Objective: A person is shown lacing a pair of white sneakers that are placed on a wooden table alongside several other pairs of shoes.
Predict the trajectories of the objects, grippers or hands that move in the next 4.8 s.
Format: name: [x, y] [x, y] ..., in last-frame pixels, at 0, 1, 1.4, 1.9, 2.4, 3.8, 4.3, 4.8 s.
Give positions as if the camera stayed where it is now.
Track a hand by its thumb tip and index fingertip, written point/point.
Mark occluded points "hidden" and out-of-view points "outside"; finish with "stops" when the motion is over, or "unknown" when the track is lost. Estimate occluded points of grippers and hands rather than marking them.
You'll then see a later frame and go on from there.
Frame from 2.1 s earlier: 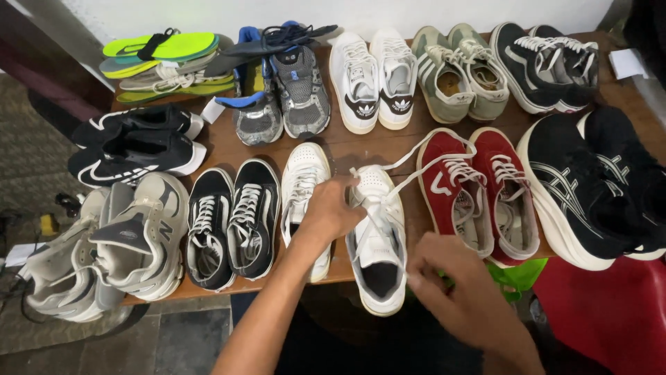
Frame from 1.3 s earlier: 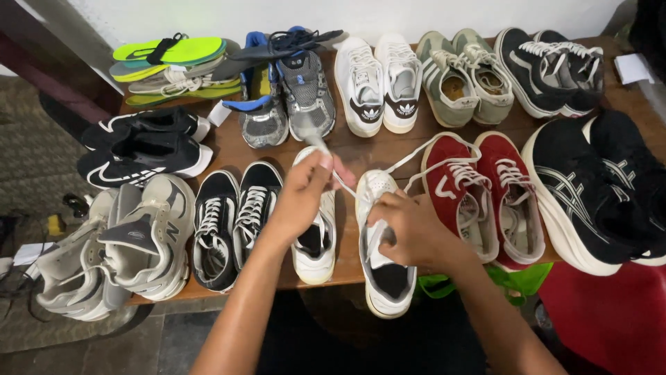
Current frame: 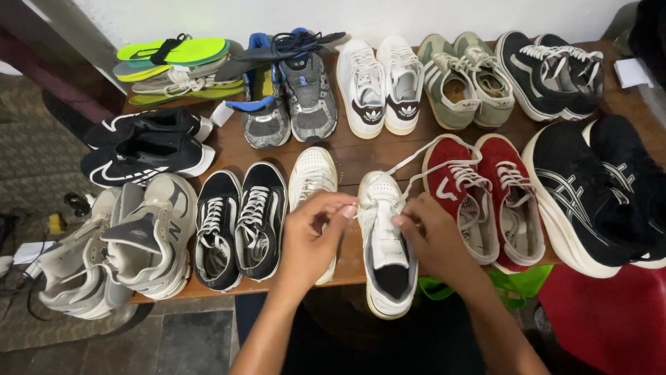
white shoelace: [395, 182] [406, 186] [408, 186] [396, 192] [400, 189] [406, 214] [418, 226] [432, 234]
left hand: [352, 208]/[357, 200] [395, 216]/[391, 206] [393, 216]/[394, 207] [372, 177]/[378, 167] [391, 181]/[399, 176] [383, 178]/[389, 175] [384, 176]/[388, 169] [375, 174]/[374, 171]
right hand: [397, 218]/[403, 224] [397, 217]/[395, 208] [399, 213]/[397, 203] [405, 199]/[400, 199] [412, 194]/[407, 197] [586, 329]/[542, 307] unknown

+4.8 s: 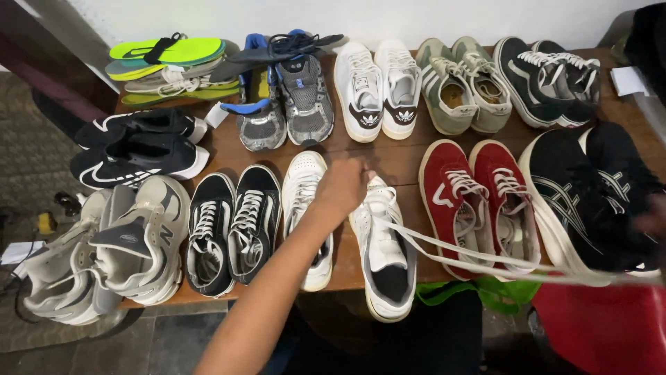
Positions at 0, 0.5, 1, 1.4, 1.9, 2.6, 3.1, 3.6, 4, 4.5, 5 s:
white shoelace: [427, 242] [384, 217] [385, 216] [385, 215] [385, 216] [404, 243] [402, 241] [390, 216] [394, 221] [388, 228] [388, 228]
left hand: [370, 180]/[369, 176] [363, 205]/[363, 203] [367, 213]/[360, 207] [366, 196]/[366, 192] [371, 212]/[374, 181] [365, 219]/[362, 206] [374, 223]/[376, 198] [380, 185]/[375, 172] [399, 178]/[377, 173] [399, 186]/[384, 183] [404, 186]/[390, 185]
right hand: [617, 204]/[623, 192] [386, 231]/[385, 213] [390, 233]/[399, 221] [387, 233]/[397, 221] [392, 233]/[395, 224] [419, 263]/[424, 276] [411, 286]/[424, 274] [387, 240]/[395, 235] [407, 244]/[414, 244] [393, 247]/[399, 253] [400, 253]/[403, 258]

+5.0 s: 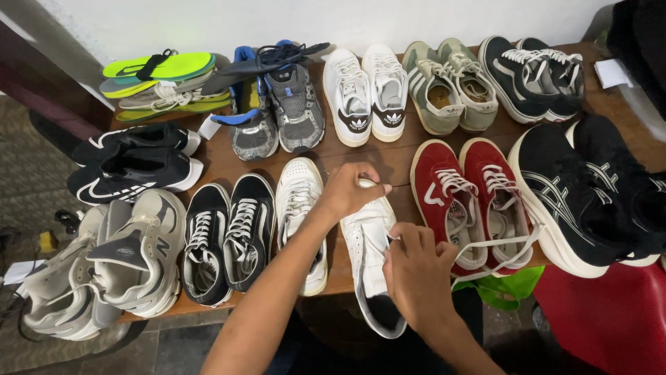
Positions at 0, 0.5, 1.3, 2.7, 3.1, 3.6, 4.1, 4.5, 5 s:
left hand: [393, 187]/[380, 186] [387, 183]/[374, 181] [408, 192]/[391, 188] [359, 212]/[360, 208] [359, 211]/[357, 210] [354, 206]/[357, 197] [367, 207]/[377, 190] [374, 183]/[384, 183] [371, 180]/[366, 173]
right hand: [392, 253]/[395, 258] [396, 270]/[392, 270] [389, 239]/[388, 238] [382, 210]/[377, 205] [375, 211]/[378, 206] [377, 204]/[372, 207] [387, 213]/[390, 209] [392, 242]/[385, 230] [380, 237]/[391, 244]

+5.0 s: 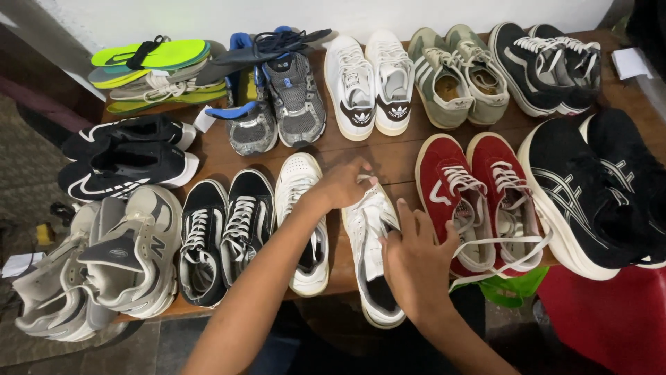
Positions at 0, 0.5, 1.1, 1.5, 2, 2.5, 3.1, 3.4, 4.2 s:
white shoelace: [379, 221] [375, 221] [378, 233] [379, 234] [378, 231] [376, 227] [386, 233] [395, 212] [351, 176]
left hand: [375, 179]/[370, 171] [376, 186]/[367, 179] [378, 187]/[372, 181] [386, 191]/[373, 178] [393, 183]/[383, 176] [389, 190]/[382, 179] [373, 185]/[380, 183] [392, 201]/[392, 216] [315, 130]/[334, 138]
right hand: [384, 240]/[395, 248] [392, 261]/[393, 261] [401, 281]/[402, 278] [386, 265]/[390, 255] [399, 265]/[388, 253] [389, 269]/[385, 268] [415, 264]/[403, 228] [407, 183]/[403, 184] [381, 235]/[397, 227]

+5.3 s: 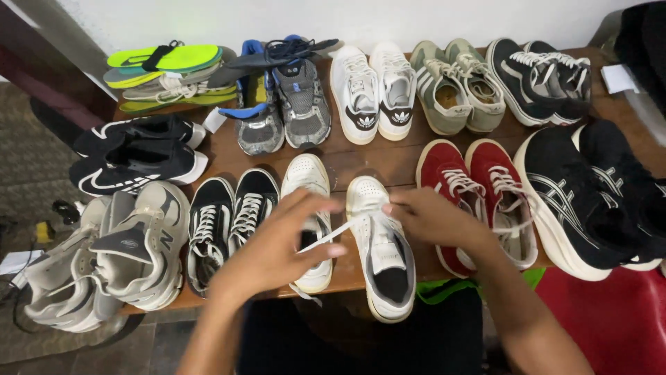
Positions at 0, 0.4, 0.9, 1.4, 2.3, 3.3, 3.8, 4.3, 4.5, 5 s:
white shoelace: [359, 221] [398, 183] [352, 177] [349, 182] [375, 201] hidden hidden [415, 236] [424, 228] [417, 221]
left hand: [343, 252]/[345, 211] [401, 204]/[408, 123] [281, 129]/[287, 124] [381, 235]/[378, 229] [388, 232]/[388, 228] unknown
right hand: [383, 209]/[405, 221] [431, 187]/[441, 214] [432, 200]/[429, 219] [394, 207]/[392, 198] [393, 228]/[396, 218] [401, 220]/[404, 211] [401, 219]/[405, 214] [407, 264]/[427, 273] [490, 266]/[489, 269] [457, 226]/[449, 191]

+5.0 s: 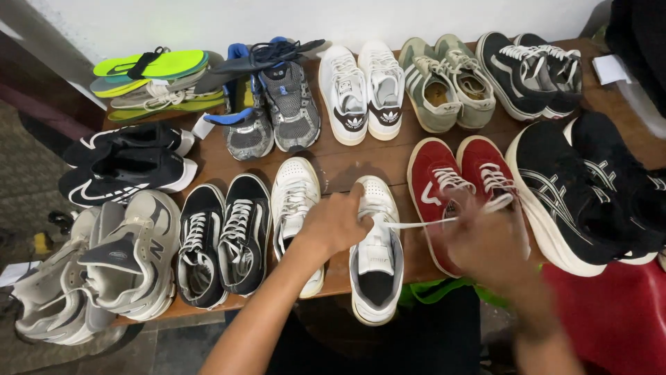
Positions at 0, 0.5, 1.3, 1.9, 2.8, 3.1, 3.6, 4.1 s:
white sneaker with grey lining: [376, 250] [368, 213] stops
white shoelace: [406, 224] [386, 189] [361, 169] [394, 171] [385, 159] [387, 166] [385, 168] [367, 179]
left hand: [366, 221]/[359, 194] [351, 182]/[346, 185] [351, 155]/[372, 133] [315, 216]/[323, 226] [348, 177]/[352, 189] [324, 200]/[328, 211] [329, 205]/[337, 209] [355, 180]/[353, 177]
right hand: [446, 228]/[437, 193] [388, 206]/[387, 194] [360, 176]/[367, 175] [443, 102]/[443, 103] [403, 118]/[411, 113] [429, 119]/[440, 117] [447, 120]/[441, 118] [378, 187]/[379, 185]

